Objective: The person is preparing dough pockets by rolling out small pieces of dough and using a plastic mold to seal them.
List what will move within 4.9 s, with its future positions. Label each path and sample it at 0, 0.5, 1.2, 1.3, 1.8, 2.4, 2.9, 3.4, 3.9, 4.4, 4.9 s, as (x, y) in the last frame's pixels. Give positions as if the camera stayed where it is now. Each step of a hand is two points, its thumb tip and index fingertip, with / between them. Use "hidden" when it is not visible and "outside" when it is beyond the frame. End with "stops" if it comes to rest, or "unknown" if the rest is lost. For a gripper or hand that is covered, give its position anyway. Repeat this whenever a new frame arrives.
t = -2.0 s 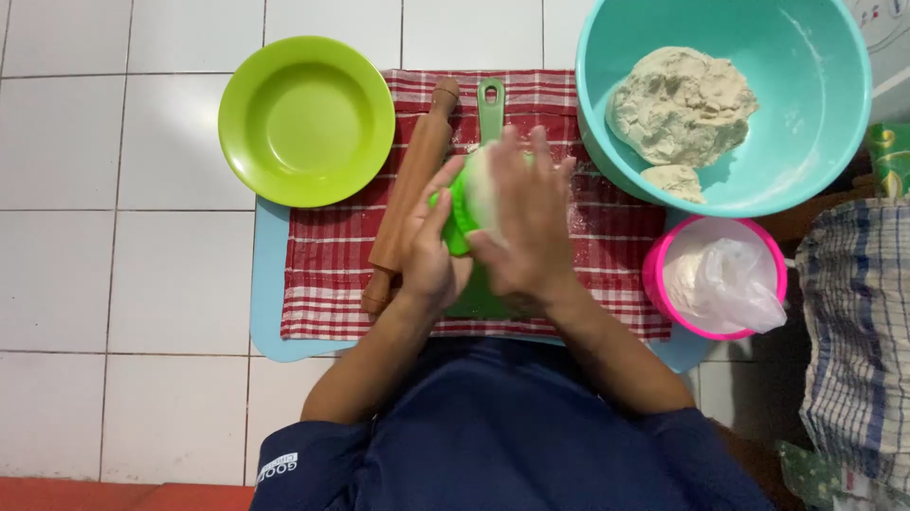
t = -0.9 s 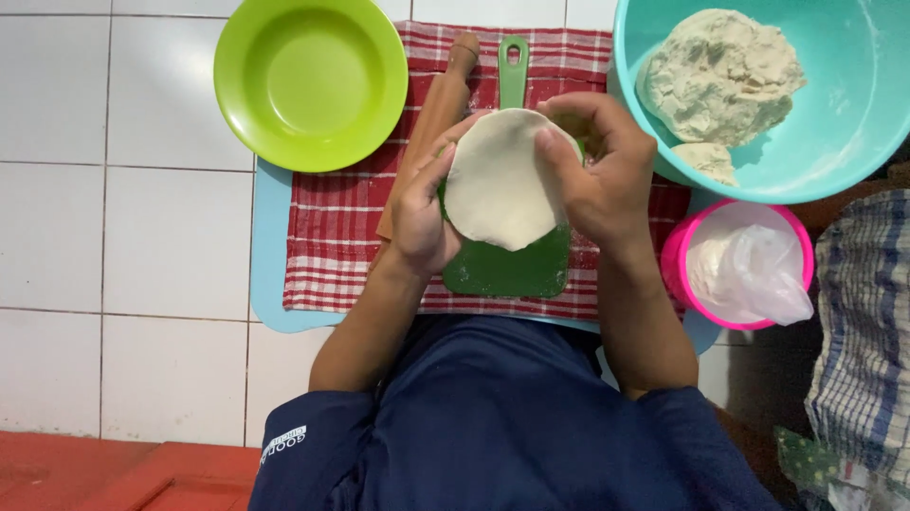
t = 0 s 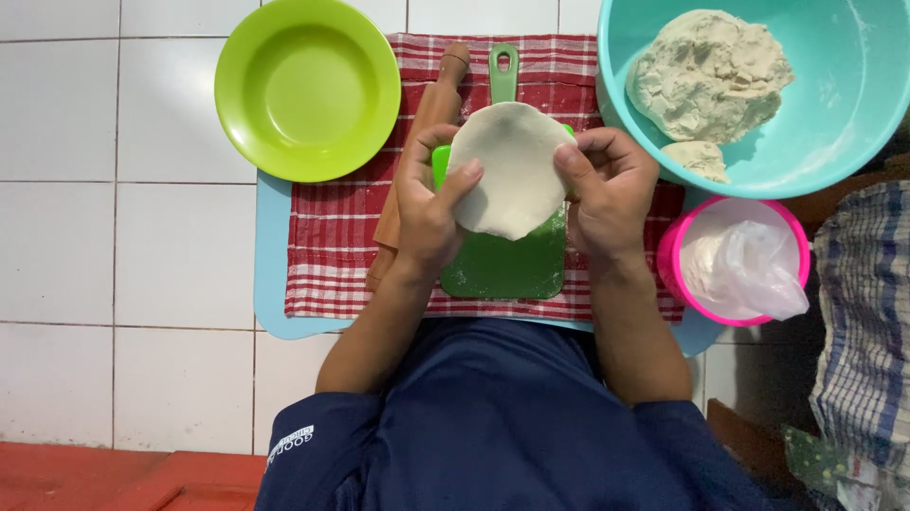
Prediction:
green plastic dumpling mold: (505, 168) (519, 162) (520, 191) (516, 187) (499, 207) (501, 217) (545, 202) (547, 208) (556, 232) (561, 236) (558, 220)
dough wrapper pocket: (509, 169) (487, 151) (494, 154) (494, 147) (477, 182) (482, 198) (541, 194) (547, 196) (557, 225) (566, 226) (562, 205)
left hand: (468, 168)/(455, 132) (477, 156)/(482, 128) (495, 201)/(496, 118) (488, 184)/(495, 111) (416, 150)/(490, 167) (425, 150)/(490, 180) (503, 144)/(521, 178) (524, 154)/(514, 188) (538, 187)/(523, 208) (558, 225)/(556, 207) (554, 225)/(541, 200)
right hand: (564, 146)/(573, 144) (507, 177)/(536, 168) (522, 235)/(524, 182) (514, 239)/(526, 184) (477, 230)/(517, 201) (480, 232)/(513, 225) (522, 215)/(554, 189) (532, 215)/(553, 203) (541, 260)/(553, 220) (562, 252)/(580, 234) (552, 240)/(565, 215)

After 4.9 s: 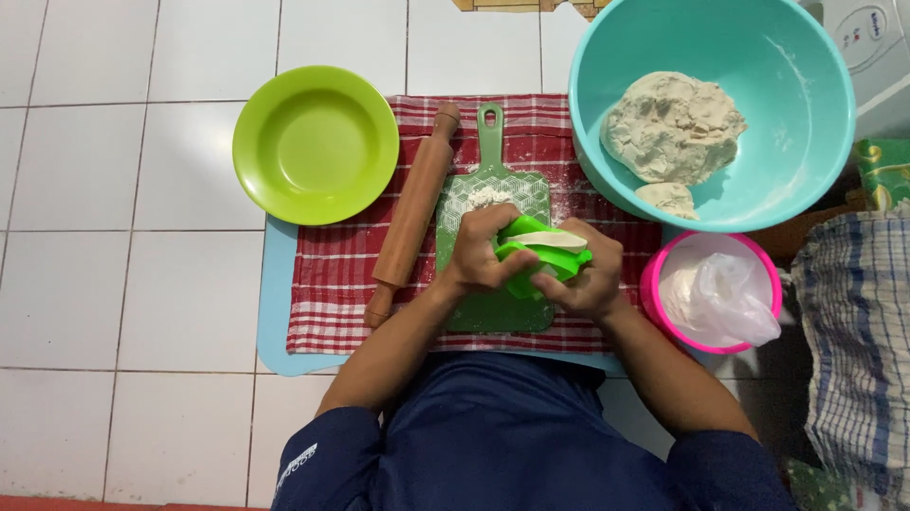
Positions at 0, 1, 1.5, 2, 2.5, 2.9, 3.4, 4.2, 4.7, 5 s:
green plastic dumpling mold: (542, 254) (534, 248) (536, 251) (550, 213) (513, 201) (518, 219) (539, 236) (557, 254) stops
dough wrapper pocket: (545, 240) (537, 239) (537, 250) (539, 192) (501, 177) (512, 193) hidden hidden hidden hidden
small dough scrap: hidden hidden hidden hidden hidden (578, 207) (556, 233) (605, 253) (839, 115) (737, 115)
left hand: (538, 258)/(527, 237) (515, 227)/(505, 237) (537, 258)/(520, 228) (546, 245)/(540, 209) (515, 216)/(507, 193) (531, 237)/(514, 210) (553, 249)/(535, 217) (555, 267)/(550, 233) stops
right hand: (536, 271)/(548, 249) (513, 274)/(537, 246) (533, 259)/(543, 237) (553, 239)/(569, 236) (550, 231)/(548, 232) (587, 217)/(577, 219) (544, 254)/(574, 229) (607, 264)/(600, 250) (788, 118)/(828, 77) (728, 120)/(723, 113)

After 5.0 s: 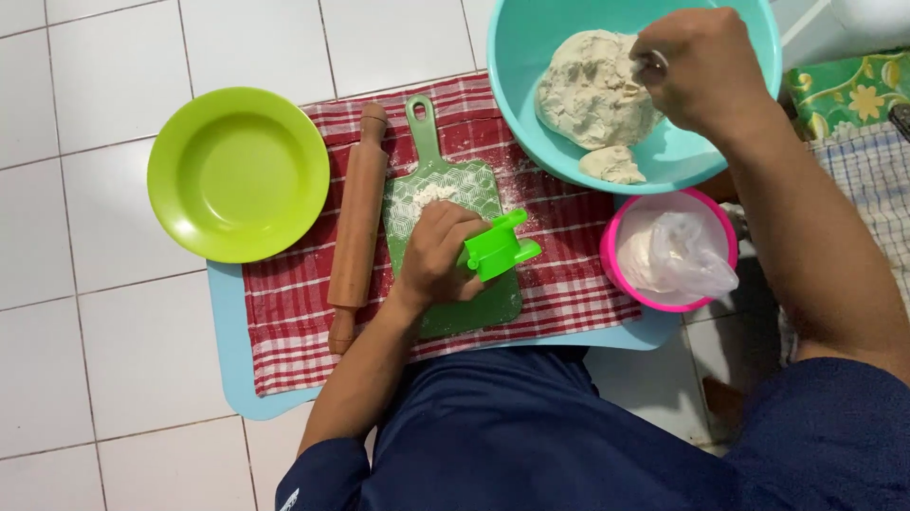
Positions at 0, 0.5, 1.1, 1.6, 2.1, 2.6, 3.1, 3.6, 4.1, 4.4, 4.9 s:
green plastic dumpling mold: (498, 247) (485, 238) (472, 227) (453, 197) (475, 199) (470, 168) (479, 240) (471, 193) (468, 189) (470, 193) (422, 111)
dough wrapper pocket: hidden hidden hidden hidden (496, 195) (490, 161) (463, 226) (465, 202) (480, 210) (486, 225) (493, 244)
small dough scrap: (651, 62) (640, 66) (627, 70) stops
left hand: (493, 261)/(485, 228) (501, 258)/(473, 232) (466, 246)/(466, 206) (476, 235)/(437, 162) (426, 213)/(442, 230) (406, 195)/(432, 216) (411, 195)/(437, 180) (432, 194)/(433, 184) (442, 205)/(444, 194) (451, 213)/(449, 204) (368, 97)/(378, 110)
right hand: (646, 69)/(639, 63) (588, 116)/(611, 37) (489, 238)/(485, 197) (461, 242)/(466, 191) (540, 193)/(514, 189) (480, 219)/(506, 156) (509, 221)/(510, 188) (487, 218)/(504, 175) (487, 204)/(490, 188) (478, 216)/(482, 209) (484, 247)/(490, 229)

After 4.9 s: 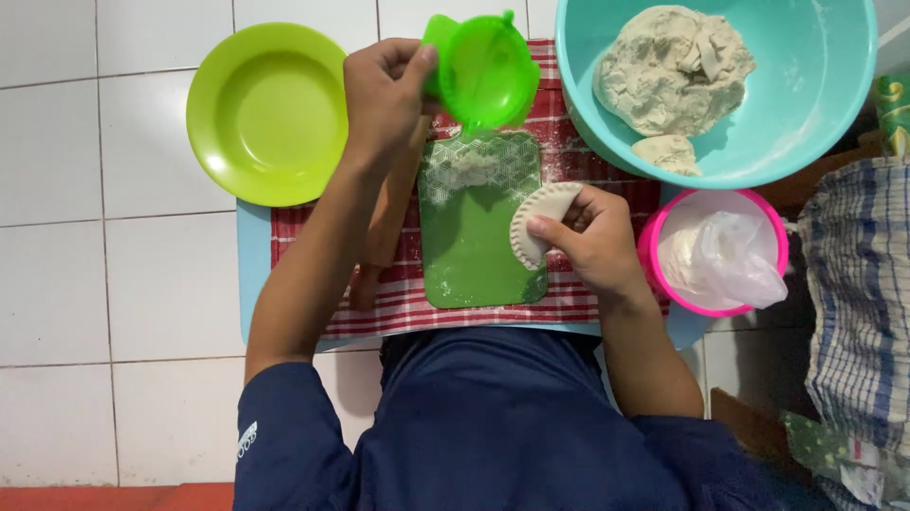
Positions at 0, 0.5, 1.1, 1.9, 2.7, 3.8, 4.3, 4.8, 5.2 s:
green plastic dumpling mold: (483, 71) (505, 73) (501, 87) stops
dough wrapper pocket: (537, 221) (532, 220) (564, 144) (188, 84) (202, 76) (223, 85) (227, 77) (235, 66) (244, 52)
left hand: (433, 46)/(441, 62) (496, 61)/(496, 77) (539, 132)/(554, 137) (223, 83)/(210, 76) (203, 71)/(195, 67) (207, 76)/(193, 90) unknown
right hand: (529, 223)/(536, 206) (537, 216)/(536, 209) (570, 146)/(572, 139) (225, 73)/(227, 70) (273, 38)/(291, 24) (272, 85)/(260, 85) (285, 71)/(273, 63) (387, 130)/(365, 115) (638, 123)/(605, 67)

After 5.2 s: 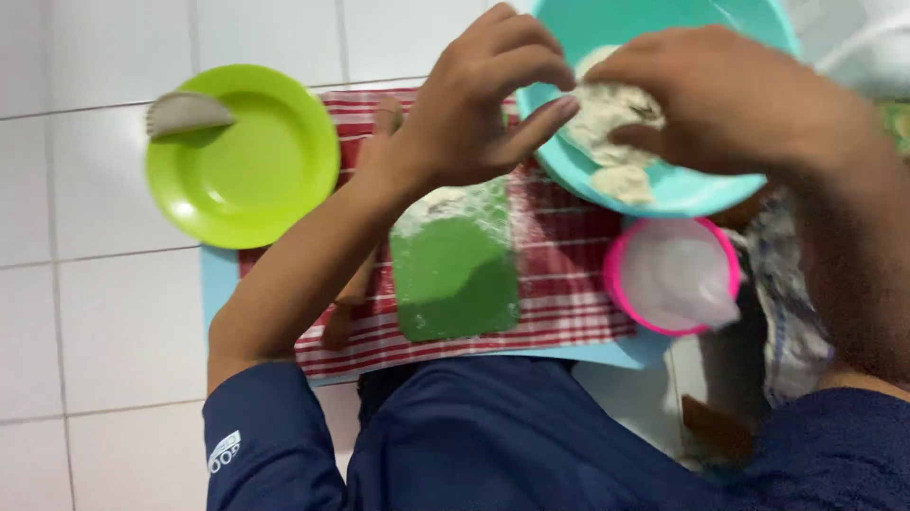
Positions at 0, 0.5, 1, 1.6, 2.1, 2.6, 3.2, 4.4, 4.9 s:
small dough scrap: hidden hidden (686, 68) (634, 106) (656, 99) hidden hidden (671, 83) (684, 73)
left hand: (578, 98)/(563, 92) (721, 57)/(711, 67) (681, 23)/(698, 34) (674, 26)/(647, 105) (700, 62)/(695, 78) (714, 65)/(680, 103) (673, 46)/(693, 50) (710, 11)/(687, 61) (710, 48)/(661, 74)
right hand: (615, 139)/(586, 88) (659, 100)/(678, 77) (689, 71)/(685, 62) (679, 111)/(696, 101) (673, 120)/(673, 89) (700, 99)/(684, 91) unknown

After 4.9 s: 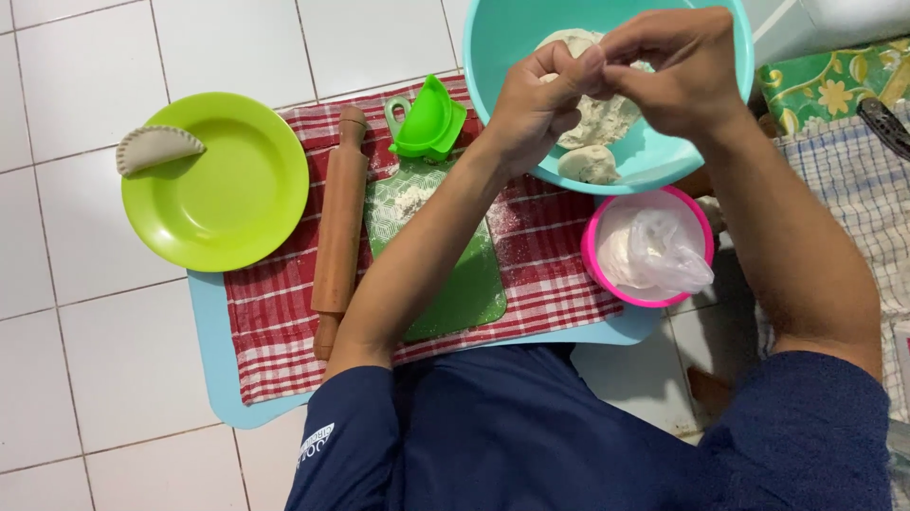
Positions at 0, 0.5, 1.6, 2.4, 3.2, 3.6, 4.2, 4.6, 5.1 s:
small dough scrap: (586, 82) (564, 96) (554, 97) (544, 100) (554, 99) (555, 103) (555, 106) stops
left hand: (596, 57)/(565, 86) (586, 58)/(600, 44) (573, 47)/(584, 22) (557, 34)/(584, 76) (579, 48)/(591, 77) (581, 53)/(592, 81) (583, 58)/(594, 83) (579, 58)/(595, 77) (577, 63)/(592, 78)
right hand: (588, 60)/(593, 58) (619, 7)/(641, 14) (627, 61)/(628, 34) (581, 172)/(624, 156) (581, 167)/(598, 148) (595, 152)/(599, 161) (598, 166)/(598, 148) (603, 161)/(604, 159) (613, 153)/(611, 153)

